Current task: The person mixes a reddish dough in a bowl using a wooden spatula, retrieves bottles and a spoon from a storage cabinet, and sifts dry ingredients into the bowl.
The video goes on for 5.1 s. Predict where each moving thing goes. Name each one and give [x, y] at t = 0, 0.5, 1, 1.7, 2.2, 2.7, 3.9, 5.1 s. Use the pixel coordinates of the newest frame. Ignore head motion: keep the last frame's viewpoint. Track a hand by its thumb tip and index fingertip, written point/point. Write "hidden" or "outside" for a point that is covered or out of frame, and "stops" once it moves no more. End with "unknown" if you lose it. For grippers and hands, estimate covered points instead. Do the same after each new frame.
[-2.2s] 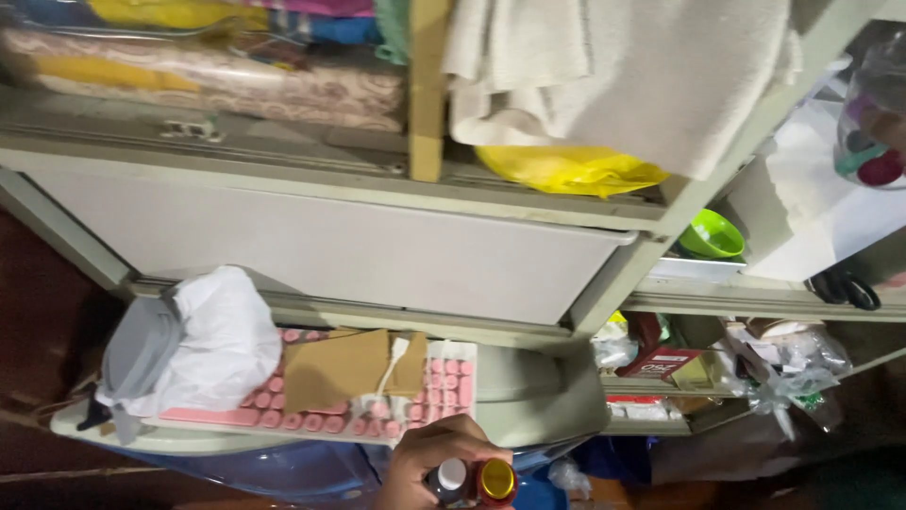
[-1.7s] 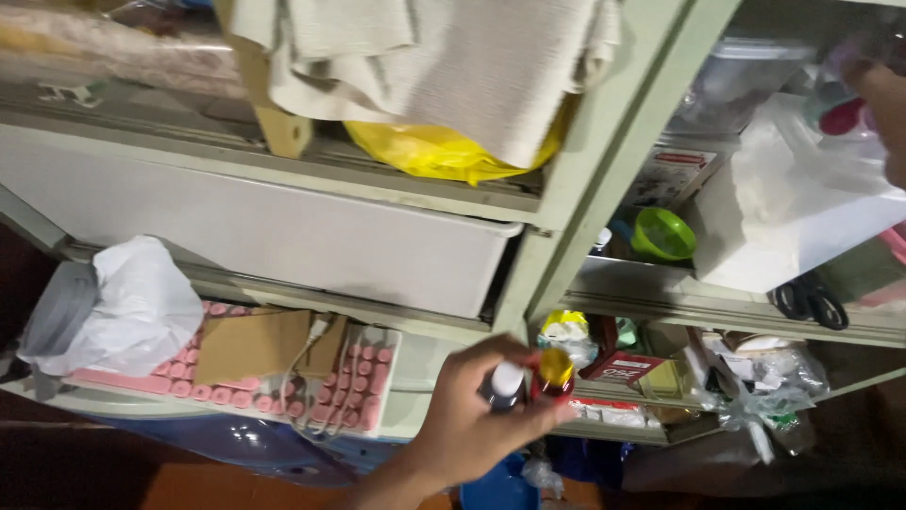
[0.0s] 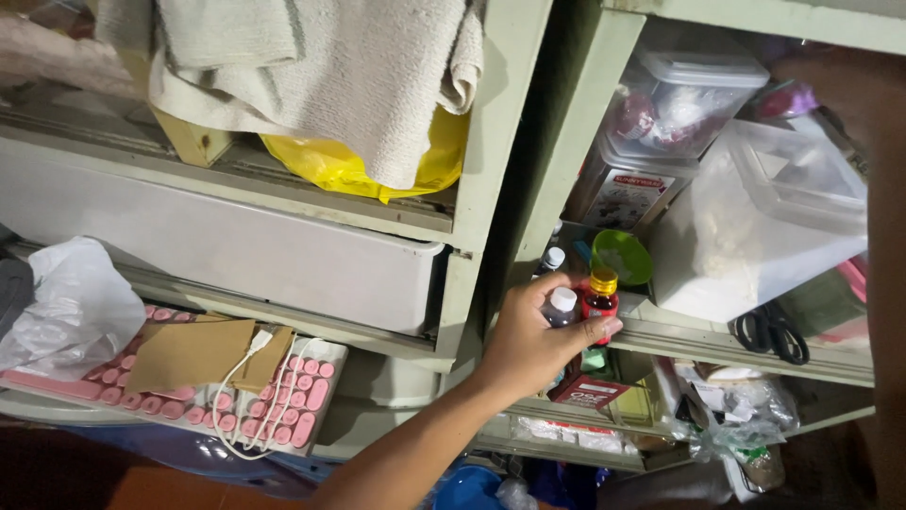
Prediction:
small dark bottle with white cap: [559, 309] [548, 315] [561, 311] [568, 297] [592, 270] hidden hidden hidden
small red-labelled bottle with gold cap: [599, 305] [593, 312] [614, 319] [621, 315] [646, 290] [606, 266] hidden hidden
clear plastic utensil jar: hidden [831, 88] [829, 126] [846, 123] [846, 123] [846, 123] [846, 123] [750, 228]
left hand: [622, 326]/[602, 303] [610, 332]/[594, 307] [623, 331]/[607, 297] [630, 315]/[612, 285] [637, 290]/[628, 266] [556, 320]/[557, 332] [587, 233]/[606, 213] [651, 214]/[637, 160]

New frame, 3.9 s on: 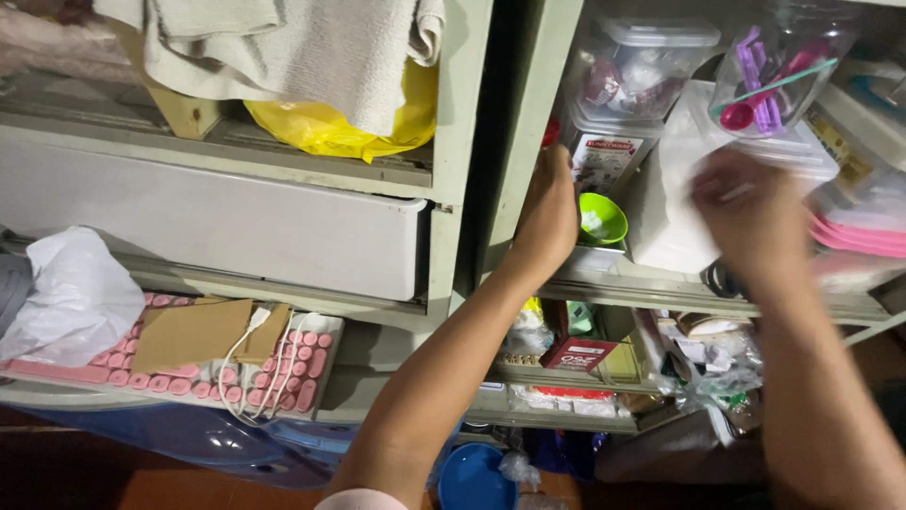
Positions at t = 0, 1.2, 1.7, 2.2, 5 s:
clear plastic utensil jar: [774, 74] [687, 169] [641, 261] [736, 153] hidden
metal spoon with mint-green handle: hidden [656, 120] [596, 193] [533, 158] outside
left hand: [555, 196]/[570, 175] [594, 156]/[585, 115] [627, 184]/[618, 174] [455, 184]/[446, 187] outside
right hand: [702, 196]/[695, 183] [633, 247]/[704, 142] [602, 309]/[657, 235] [676, 234]/[759, 129] outside

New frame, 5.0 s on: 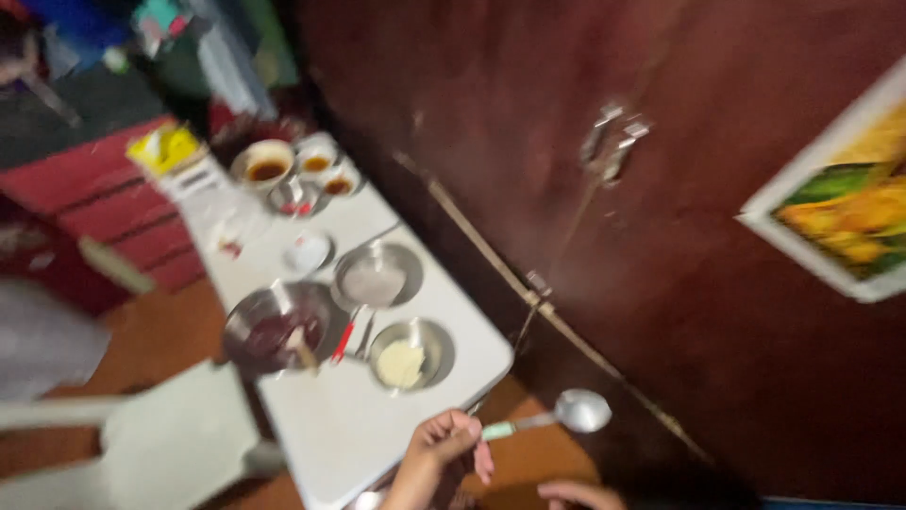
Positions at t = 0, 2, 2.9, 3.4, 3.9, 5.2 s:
metal spoon with mint-green handle: [531, 422] [263, 264] [289, 253] stops
spatula with wooden handle: [306, 354] [306, 354] [306, 354] [301, 346] [295, 337] [300, 343]
left hand: [479, 428]/[477, 435] [245, 271]/[251, 271] unknown

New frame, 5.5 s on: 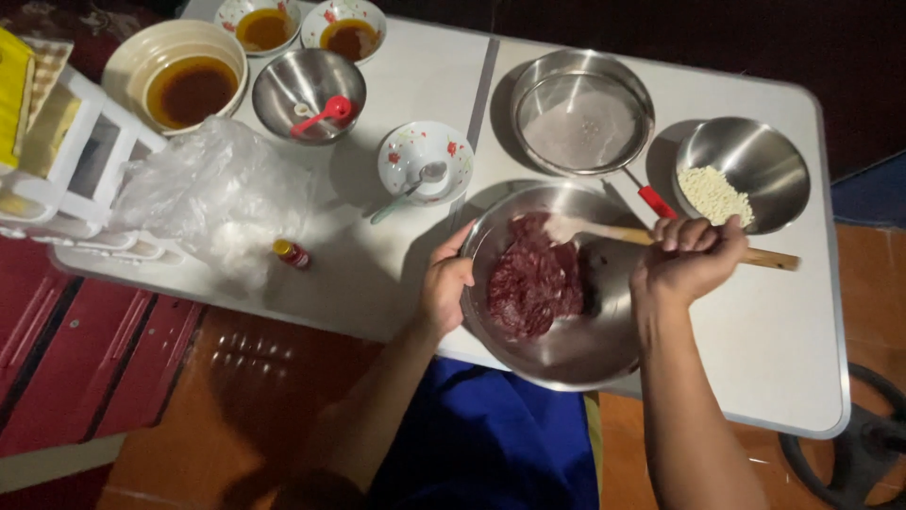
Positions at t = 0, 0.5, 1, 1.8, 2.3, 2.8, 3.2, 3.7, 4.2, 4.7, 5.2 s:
metal spoon with mint-green handle: [408, 193] [408, 193] [408, 193] [408, 193] [408, 193] [408, 193] [408, 193] [408, 193] [401, 189] [482, 242] [514, 248]
spatula with wooden handle: [668, 241] [620, 239] [580, 207] [706, 248] [656, 215] [660, 276] [686, 338] [665, 230] [636, 179] [626, 189] [626, 192]
left hand: [474, 279]/[481, 221] [471, 259]/[492, 211] [478, 265]/[490, 218] [470, 267]/[473, 216] [473, 278]/[477, 215] [469, 280]/[471, 217] [465, 274]/[465, 219] [434, 221]/[429, 196] [378, 207]/[379, 203] [453, 251]/[472, 237] [486, 256]/[506, 242]
right hand: [735, 219]/[700, 252] [655, 188]/[658, 235] [550, 201]/[568, 224] [761, 191]/[736, 218] [688, 162]/[676, 184] [710, 250]/[683, 284] [745, 323]/[718, 357] [732, 161]/[692, 216] [671, 108]/[659, 165] [662, 108]/[640, 168] [672, 111]/[643, 176]

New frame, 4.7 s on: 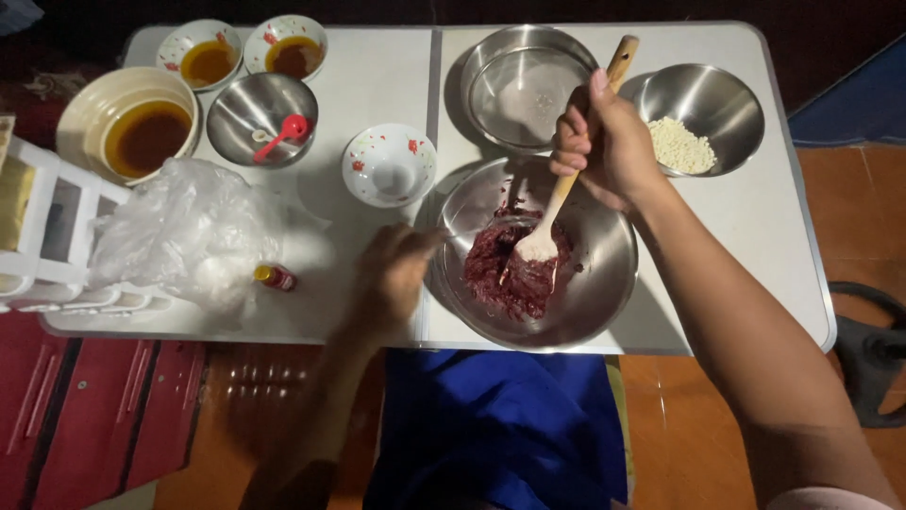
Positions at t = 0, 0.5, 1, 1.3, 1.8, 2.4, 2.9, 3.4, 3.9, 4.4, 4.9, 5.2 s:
metal spoon with mint-green handle: [453, 235] [485, 235] [484, 233] [482, 227] [486, 245] [489, 235] [498, 246] [515, 230] [483, 230] [480, 239] [489, 247] [481, 242]
spatula with wooden handle: [578, 159] [576, 162] [580, 164] [581, 165] [581, 149] [572, 150] [575, 148] [564, 152] [588, 143] [601, 147] [612, 149] [632, 167]
left hand: [427, 249]/[442, 232] [460, 248]/[476, 231] [452, 249]/[469, 231] [451, 244]/[465, 227] [459, 254]/[472, 237] [455, 259]/[472, 236] [470, 267]/[483, 241] [484, 283]/[498, 244] [448, 243]/[463, 230] [444, 253]/[457, 238] [450, 256]/[469, 241] [452, 252]/[467, 239]
right hand: [594, 76]/[586, 136] [599, 78]/[588, 144] [618, 66]/[601, 137] [626, 62]/[607, 133] [595, 61]/[598, 128] [584, 77]/[589, 135] [587, 68]/[598, 128] [556, 82]/[569, 131] [601, 63]/[605, 127] [619, 62]/[622, 112] [638, 56]/[638, 106] [709, 61]/[687, 127]

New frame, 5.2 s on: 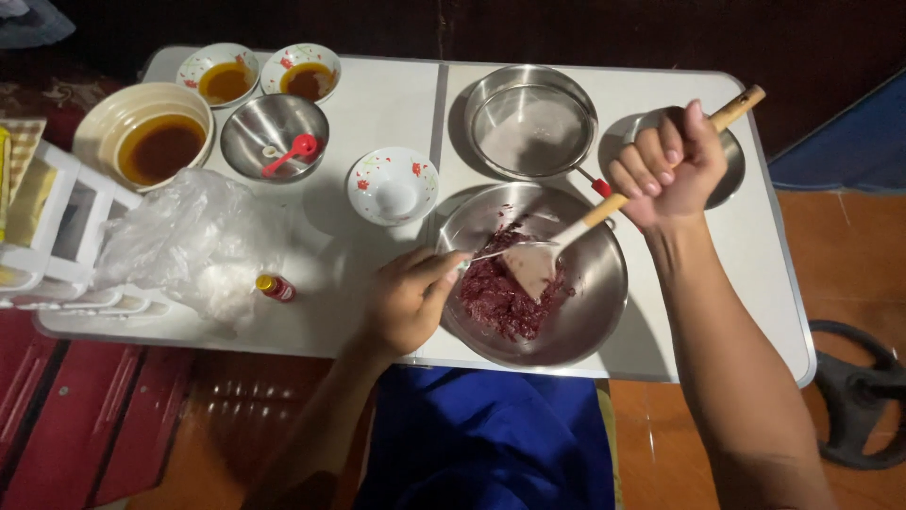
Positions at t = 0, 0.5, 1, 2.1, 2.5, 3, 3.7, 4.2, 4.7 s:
metal spoon with mint-green handle: [484, 258] [470, 254] [378, 215] stops
spatula with wooden handle: [627, 194] [618, 185] [581, 233] [647, 304] [550, 205] [653, 258] [588, 233] [616, 200] [628, 206]
left hand: [456, 266]/[472, 253] [451, 263]/[462, 251] [364, 239]/[355, 223] [451, 286]/[443, 244] [460, 295]/[450, 246] stops
right hand: [699, 102]/[678, 161] [675, 95]/[658, 148] [562, 194]/[567, 219] [679, 293]/[676, 323] [536, 189]/[553, 225] [685, 207]/[667, 227] [609, 166]/[606, 199] [632, 131]/[625, 162] [650, 160]/[664, 163]

